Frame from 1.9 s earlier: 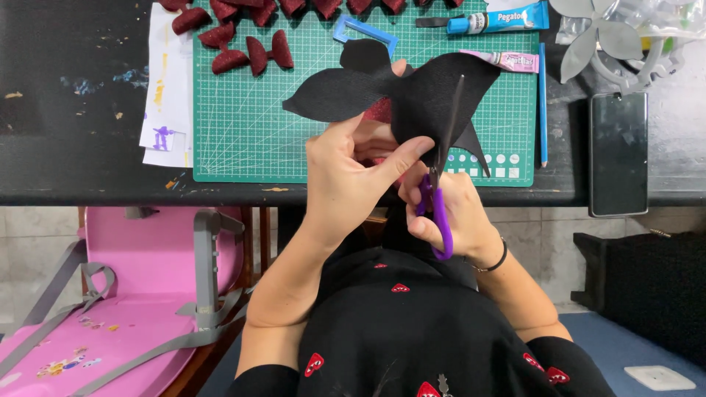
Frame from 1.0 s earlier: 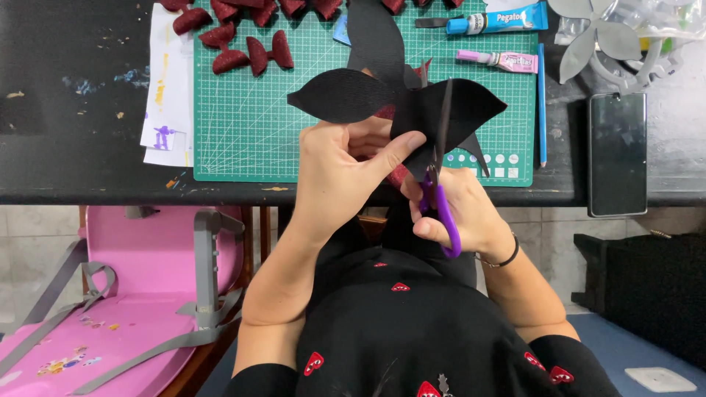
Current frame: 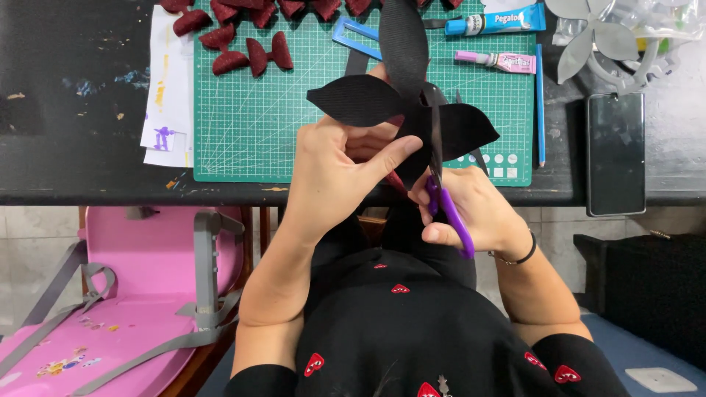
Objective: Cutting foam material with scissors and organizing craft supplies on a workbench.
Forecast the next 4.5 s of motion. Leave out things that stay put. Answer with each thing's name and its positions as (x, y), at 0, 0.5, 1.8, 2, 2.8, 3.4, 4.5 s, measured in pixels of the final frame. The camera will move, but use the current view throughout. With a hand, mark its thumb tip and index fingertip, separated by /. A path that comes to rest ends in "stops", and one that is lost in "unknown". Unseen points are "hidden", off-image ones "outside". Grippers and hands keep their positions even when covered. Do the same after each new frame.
purple-handled scissors: (436, 176) (439, 180) (440, 180) (443, 186) (511, 139) (519, 138) (448, 172)
black four-petal foam cutout: (414, 112) (410, 114) (413, 119) (403, 114) (407, 171) (432, 139) (439, 138)
left hand: (416, 146)/(404, 135) (410, 148)/(393, 125) (416, 155)/(393, 71) (407, 145)/(386, 75) (429, 178)/(427, 162) (432, 135)/(437, 123) (441, 130)/(435, 116)
right hand: (425, 237)/(427, 208) (426, 235)/(443, 215) (431, 231)/(446, 212) (433, 243)/(447, 212) (452, 164)/(455, 154) (450, 156)/(466, 151) (407, 199)/(420, 189)

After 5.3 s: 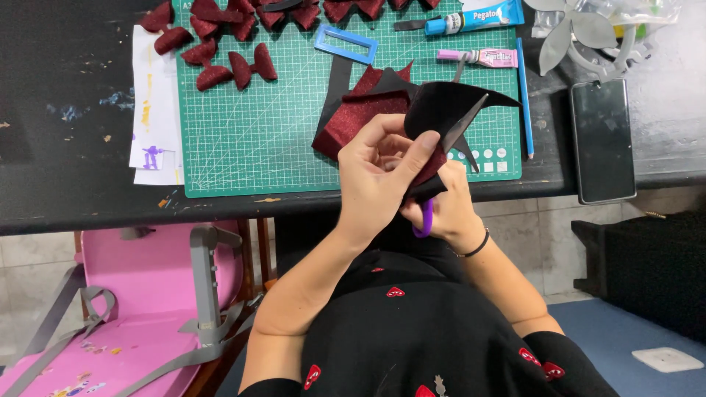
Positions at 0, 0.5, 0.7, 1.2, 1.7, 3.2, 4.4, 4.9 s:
purple-handled scissors: (438, 163) (440, 161) (438, 162) (442, 164) (437, 175) (436, 173) (447, 176) (468, 165)
black four-petal foam cutout: (430, 146) (428, 145) (427, 143) (428, 146) (419, 147) (414, 166) (421, 168) (454, 154)
left hand: (431, 137)/(422, 124) (429, 133)/(420, 122) (428, 130)/(422, 120) (431, 130)/(428, 122) (424, 133)/(422, 127) (423, 133)/(423, 130) (433, 145)/(433, 142) (471, 129)/(467, 130)
right hand: (394, 198)/(413, 185) (400, 202)/(422, 191) (401, 205)/(422, 192) (407, 209)/(425, 190) (416, 215)/(436, 203) (411, 215)/(424, 203) (427, 218)/(442, 212) (437, 203)/(452, 209)

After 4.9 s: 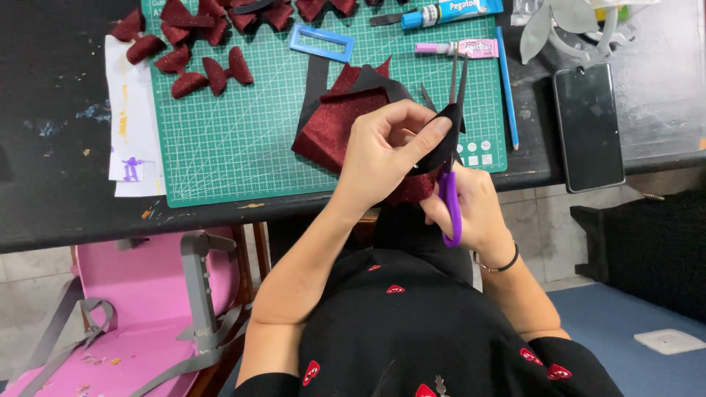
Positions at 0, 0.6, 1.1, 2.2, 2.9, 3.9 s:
purple-handled scissors: (450, 160) (521, 133) (465, 97) outside (476, 114) (481, 115)
black four-petal foam cutout: (428, 152) (406, 155) (282, 176) (191, 156) (199, 139) (202, 127)
left hand: (444, 125)/(441, 126) (408, 136)/(404, 132) (259, 140)/(263, 134) (185, 143)/(154, 119) (186, 130)/(145, 101) (302, 170)/(303, 166)
right hand: (419, 201)/(435, 206) (473, 149)/(491, 154) (441, 130)/(463, 123) (473, 15)/outside (499, 119)/(502, 110) (578, 47)/(586, 26)

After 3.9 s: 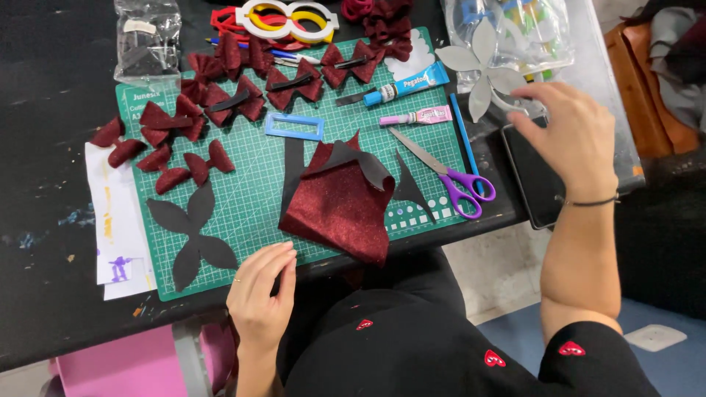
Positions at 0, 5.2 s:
left hand: (291, 257)/(292, 254) (391, 308)/(404, 295)
right hand: (515, 114)/(518, 98) outside

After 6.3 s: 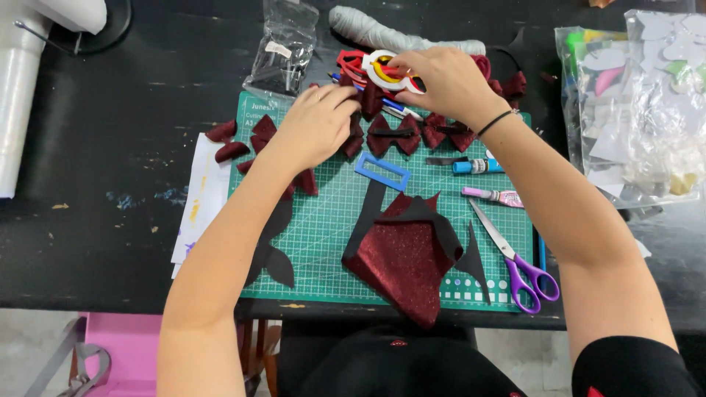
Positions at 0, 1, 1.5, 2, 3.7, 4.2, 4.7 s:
clear bag of colorful plastic cutters: (590, 110) (590, 110) (590, 110) (590, 110) (665, 112) hidden hidden
burgundy glitter bow with black clip: (340, 137) (323, 153) stops
left hand: (348, 119)/(357, 106) (306, 266)/(316, 243) (328, 341)/(339, 330) (449, 394)/(451, 391) unknown
right hand: (398, 97)/(394, 65) (441, 34)/(436, 18) (666, 175)/(677, 153) outside outside unknown

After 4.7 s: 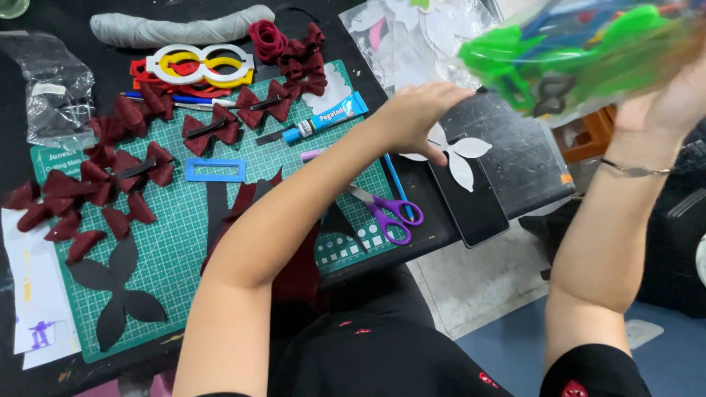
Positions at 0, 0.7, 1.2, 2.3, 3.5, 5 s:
clear bag of colorful plastic cutters: hidden (344, 121) (329, 120) (327, 163) (287, 183) (255, 219)
long blue plastic cutter: hidden (311, 93) (323, 130) (306, 215) (289, 225) (361, 155)
left hand: (441, 158)/(460, 92) (342, 189)/(330, 157) (307, 207)/(293, 177) (219, 246)/(232, 209) (160, 267)/(200, 219) (180, 302)/(170, 262)

